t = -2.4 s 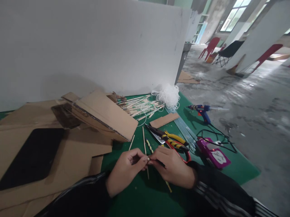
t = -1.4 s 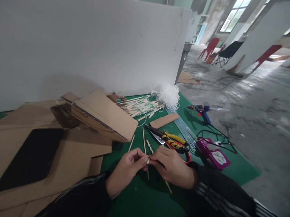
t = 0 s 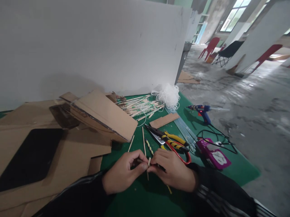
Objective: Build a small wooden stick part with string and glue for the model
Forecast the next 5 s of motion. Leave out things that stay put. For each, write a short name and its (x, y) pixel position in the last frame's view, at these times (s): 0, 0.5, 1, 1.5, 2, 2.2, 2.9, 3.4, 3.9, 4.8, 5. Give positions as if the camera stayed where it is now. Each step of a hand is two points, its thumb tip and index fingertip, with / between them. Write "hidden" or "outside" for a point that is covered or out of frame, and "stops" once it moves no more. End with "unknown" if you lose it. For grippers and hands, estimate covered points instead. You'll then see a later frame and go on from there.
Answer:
short wooden stick: (149, 163) (150, 166) (150, 164) (151, 167) (151, 168) (151, 166) (151, 166) (151, 163) (152, 163) (152, 167) (152, 168)
left hand: (149, 163)/(147, 168) (150, 166)/(150, 171) (150, 165)/(148, 168) (150, 169)/(149, 173) (151, 170)/(150, 172) (151, 169)/(148, 168) (150, 168)/(146, 166) (149, 163)/(148, 164) (149, 164)/(149, 169) (150, 166)/(144, 177) (150, 166)/(145, 178)
right hand: (148, 169)/(153, 169) (147, 174)/(151, 168) (147, 173)/(150, 168) (145, 181)/(150, 171) (145, 181)/(150, 172) (146, 179)/(149, 174) (146, 179)/(150, 175) (148, 171)/(153, 170) (148, 171)/(154, 171) (147, 173)/(153, 173) (146, 176)/(154, 174)

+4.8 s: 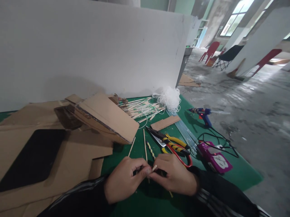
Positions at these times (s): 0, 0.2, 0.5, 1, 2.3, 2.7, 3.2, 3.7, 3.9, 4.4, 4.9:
left hand: (151, 169)/(146, 179) (152, 168)/(147, 180) (151, 169)/(147, 182) (152, 167)/(144, 181) (158, 182)/(153, 184) (159, 184)/(153, 184) (160, 184)/(151, 186) (152, 169)/(151, 186) stops
right hand: (148, 176)/(154, 176) (147, 178)/(155, 176) (146, 182)/(156, 176) (147, 178)/(156, 175) (147, 176)/(159, 175) (147, 179)/(159, 176) (146, 181)/(159, 177) (146, 183)/(158, 176) (147, 184)/(158, 177) (146, 192)/(159, 180) (146, 189)/(160, 177)

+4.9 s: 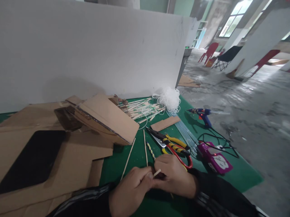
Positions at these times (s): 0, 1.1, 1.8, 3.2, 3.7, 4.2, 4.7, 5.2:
short wooden stick: (156, 174) (155, 157) (153, 162) stops
small folded cardboard piece: (159, 176) (157, 159) (158, 162) (152, 161) (153, 159) (153, 162) (154, 166) (152, 161)
left hand: (153, 171)/(152, 189) (151, 161)/(156, 159) (153, 164)/(150, 164) (150, 161)/(148, 161) (150, 163)/(149, 165) (148, 164)/(145, 166) (151, 165)/(147, 168) (152, 162)/(147, 164)
right hand: (146, 190)/(160, 178) (154, 163)/(155, 162) (156, 167)/(154, 164) (155, 165)/(152, 165) (155, 164)/(152, 164) (154, 165)/(154, 165) (156, 163)/(156, 165) (155, 163)/(156, 165)

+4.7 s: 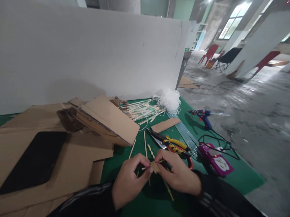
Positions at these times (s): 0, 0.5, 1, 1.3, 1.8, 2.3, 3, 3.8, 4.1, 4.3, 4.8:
small folded cardboard piece: (155, 167) (152, 162) (152, 173) (152, 172) (151, 161) stops
left hand: (152, 167)/(147, 169) (152, 164)/(147, 166) (151, 163)/(145, 165) (151, 162)/(145, 164) (152, 165)/(152, 164) (151, 163)/(151, 164) (152, 164)/(151, 165) (151, 166)/(152, 166) (151, 167)/(150, 167) stops
right hand: (156, 164)/(157, 167) (155, 164)/(157, 166) (154, 163)/(154, 168) (155, 164)/(153, 166) (155, 163)/(158, 168) (154, 163)/(156, 168) (155, 163)/(160, 171) (154, 166)/(159, 173) (154, 167)/(158, 174) (153, 167)/(160, 173) (154, 164)/(160, 171)

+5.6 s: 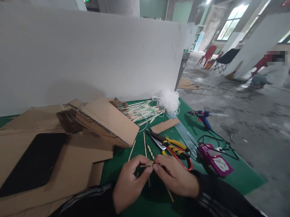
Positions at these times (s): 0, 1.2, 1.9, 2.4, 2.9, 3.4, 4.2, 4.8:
small folded cardboard piece: (150, 163) (152, 170) (152, 173) (153, 171) (154, 168) (153, 173) (153, 165) (154, 162)

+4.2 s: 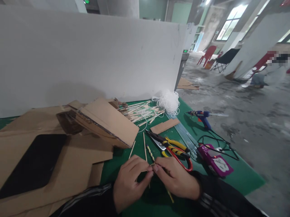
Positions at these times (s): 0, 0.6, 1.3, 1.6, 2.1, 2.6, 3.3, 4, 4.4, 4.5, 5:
small folded cardboard piece: (153, 166) (154, 162) (153, 163) (152, 161) (153, 162) (153, 163) (153, 162) stops
right hand: (154, 166)/(162, 177) (154, 166)/(158, 177) (154, 166)/(157, 174) (154, 166)/(161, 174) (154, 167)/(154, 172) (155, 167)/(156, 172) (154, 166)/(158, 174) (154, 167)/(159, 175) (153, 166)/(160, 175) (153, 166)/(161, 175) (154, 166)/(158, 173)

